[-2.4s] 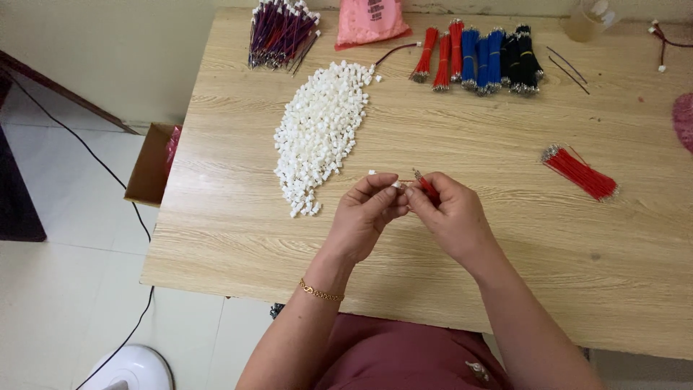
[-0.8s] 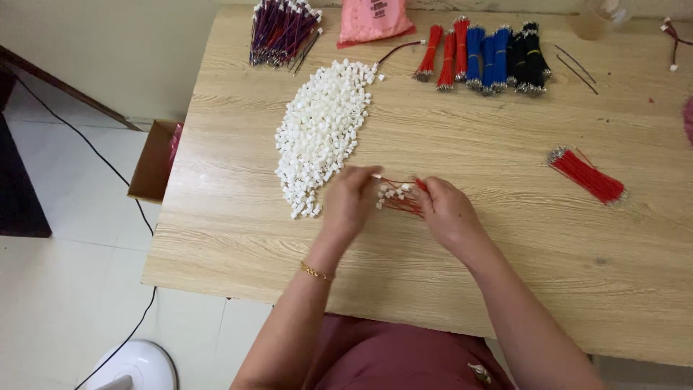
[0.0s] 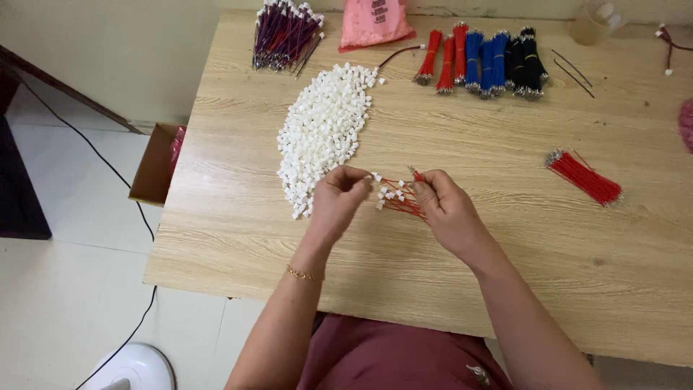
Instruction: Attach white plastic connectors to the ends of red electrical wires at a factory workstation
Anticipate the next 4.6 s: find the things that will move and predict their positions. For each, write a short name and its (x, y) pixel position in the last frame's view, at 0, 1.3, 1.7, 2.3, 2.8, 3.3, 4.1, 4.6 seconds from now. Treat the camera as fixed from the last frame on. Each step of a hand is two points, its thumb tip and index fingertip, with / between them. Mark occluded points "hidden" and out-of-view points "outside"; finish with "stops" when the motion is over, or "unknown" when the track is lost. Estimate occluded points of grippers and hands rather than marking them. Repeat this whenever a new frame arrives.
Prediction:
small bunch of red wires: (418, 178) (421, 191) (415, 192) (429, 176) (416, 186) (413, 189) (425, 187) (426, 192)
left hand: (371, 185)/(371, 176) (393, 192)/(399, 183) (400, 194)/(405, 190) (339, 169)/(341, 166) (351, 184)/(357, 184) (406, 196)/(404, 189) (390, 191)/(396, 178) (394, 194)/(398, 181)
right hand: (418, 185)/(415, 189) (410, 193)/(414, 193) (409, 193)/(410, 194) (430, 179)/(428, 183) (410, 190)/(407, 192) (410, 191)/(405, 195) (406, 194)/(405, 193) (411, 196)/(409, 198)

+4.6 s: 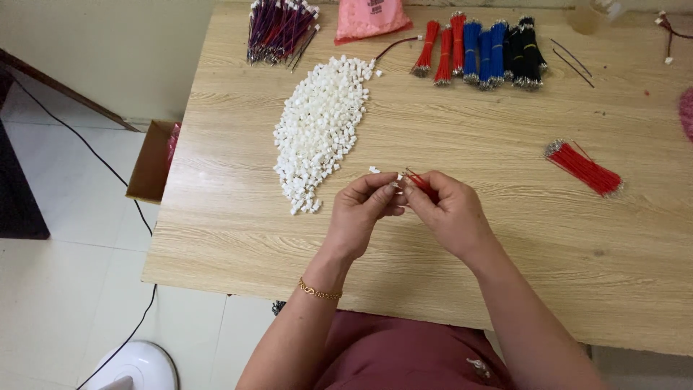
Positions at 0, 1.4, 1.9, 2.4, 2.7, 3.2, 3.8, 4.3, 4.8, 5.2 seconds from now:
small bunch of red wires: (423, 185) (416, 187) (416, 190) (410, 196) (410, 190) (422, 172) (414, 183) (414, 184) (417, 181) (426, 184)
left hand: (391, 188)/(395, 175) (389, 197)/(394, 184) (391, 197)/(395, 187) (395, 199)/(398, 193) (393, 196)/(396, 188) (338, 171)/(338, 165) (380, 190)/(381, 174) (399, 188)/(400, 184) (390, 184)/(396, 177) (388, 187)/(395, 175)
right hand: (408, 189)/(406, 191) (406, 196)/(411, 197) (408, 197)/(412, 197) (404, 203)/(407, 196) (404, 189)/(404, 191) (421, 174)/(417, 181) (410, 183)/(401, 191) (411, 181)/(404, 194) (407, 190)/(407, 188) (408, 191)/(409, 186)

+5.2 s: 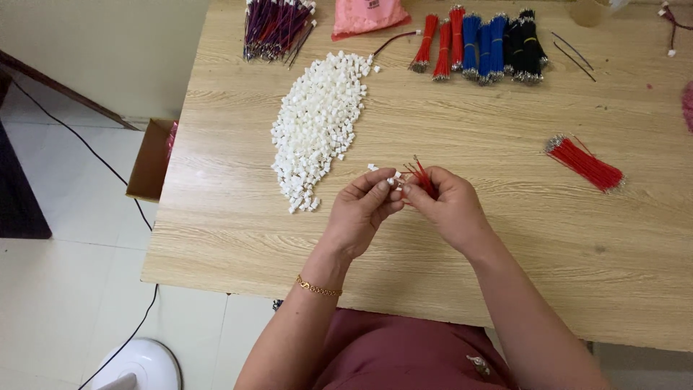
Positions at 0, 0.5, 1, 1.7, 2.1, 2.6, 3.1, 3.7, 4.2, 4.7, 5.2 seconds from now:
small bunch of red wires: (424, 181) (423, 182) (414, 184) (414, 187) (411, 197) (407, 177) (416, 161) (413, 161) (408, 173) (408, 175) (404, 178)
left hand: (386, 185)/(393, 172) (384, 182)/(388, 176) (391, 185)/(392, 180) (393, 188)/(394, 184) (392, 197)/(393, 195) (388, 180)/(390, 176) (339, 155)/(342, 153) (354, 171)/(352, 164) (386, 178)/(387, 173) (373, 186)/(377, 167) (372, 187)/(378, 175)
right hand: (406, 188)/(407, 184) (403, 186)/(407, 185) (403, 187)/(410, 187) (404, 194)/(410, 190) (403, 204)/(407, 199) (399, 185)/(405, 184) (415, 161)/(413, 163) (411, 165)/(409, 167) (394, 184)/(391, 178) (390, 184)/(392, 180) (389, 186)/(393, 185)

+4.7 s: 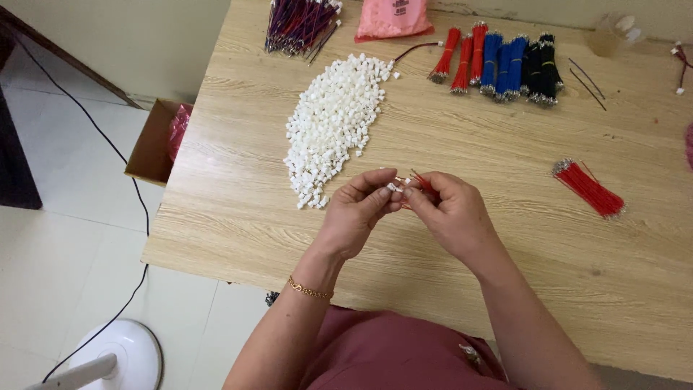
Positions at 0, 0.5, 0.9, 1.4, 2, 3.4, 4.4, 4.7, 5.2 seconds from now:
small bunch of red wires: (426, 185) (422, 187) (423, 189) (425, 190) (409, 210) (407, 209) (423, 186) (416, 197) (423, 201)
white plastic connector: (391, 187) (393, 191) (394, 190) (395, 192) (389, 212) (391, 210) hidden hidden hidden
left hand: (389, 191)/(394, 173) (387, 192)/(394, 182) (389, 191)/(395, 181) (391, 192)/(397, 182) (385, 212)/(390, 205) (388, 211)/(393, 207) (389, 187)/(387, 180) (395, 198)/(400, 189) (393, 203)/(399, 196)
right hand: (408, 192)/(409, 188) (407, 193)/(410, 193) (409, 194)/(412, 196) (409, 196)/(415, 198) (399, 213)/(403, 213) (399, 214)/(404, 214) (419, 192)/(418, 189) (406, 201)/(408, 197) (411, 208)/(410, 202)

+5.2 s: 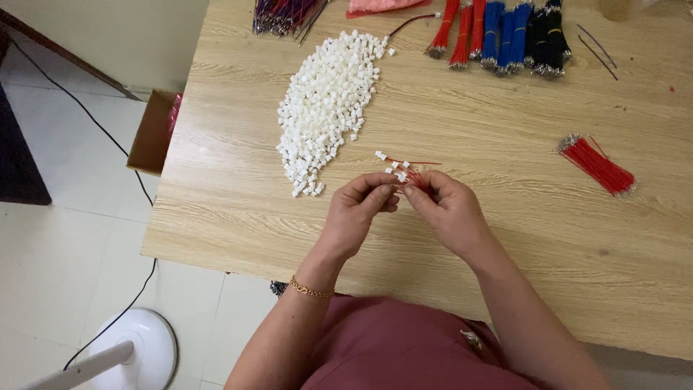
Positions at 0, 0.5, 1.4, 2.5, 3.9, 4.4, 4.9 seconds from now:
small bunch of red wires: (419, 183) (423, 188) (412, 192) (416, 163) (421, 181) stops
left hand: (388, 187)/(394, 179) (389, 190)/(391, 177) (393, 194)/(396, 185) (355, 144)/(354, 146) (387, 181)/(396, 166) (388, 183)/(395, 173) (391, 184)/(396, 175)
right hand: (407, 191)/(406, 185) (407, 190)/(410, 190) (405, 194)/(407, 192) (415, 168)/(411, 166) (406, 189)/(407, 186) (408, 188)/(412, 185) (409, 187)/(413, 185)

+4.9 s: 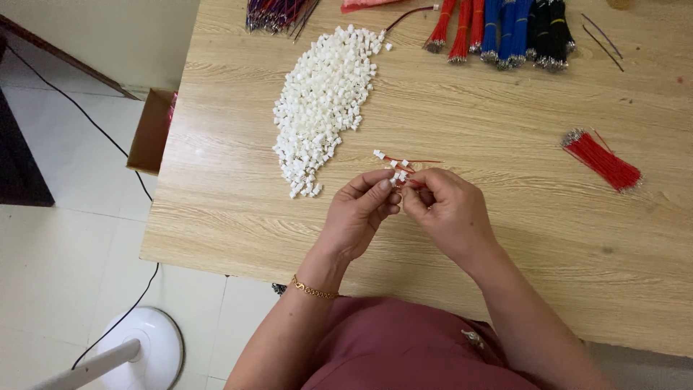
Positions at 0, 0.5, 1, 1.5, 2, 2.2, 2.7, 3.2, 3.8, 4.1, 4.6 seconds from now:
left hand: (388, 183)/(392, 174) (392, 185)/(396, 177) (388, 189)/(392, 180) (319, 188)/(314, 186) (368, 185)/(374, 175) (394, 187)/(394, 181) (391, 182)/(394, 178) (377, 178)/(385, 173) (384, 184)/(385, 175) (384, 187)/(386, 179) (390, 188)/(392, 180)
right hand: (405, 187)/(409, 185) (405, 190)/(409, 188) (396, 192)/(402, 186) (410, 167)/(409, 164) (400, 186)/(398, 190) (400, 189)/(399, 194) (404, 185)/(403, 180) (403, 181)/(400, 178) (403, 186)/(408, 185) stops

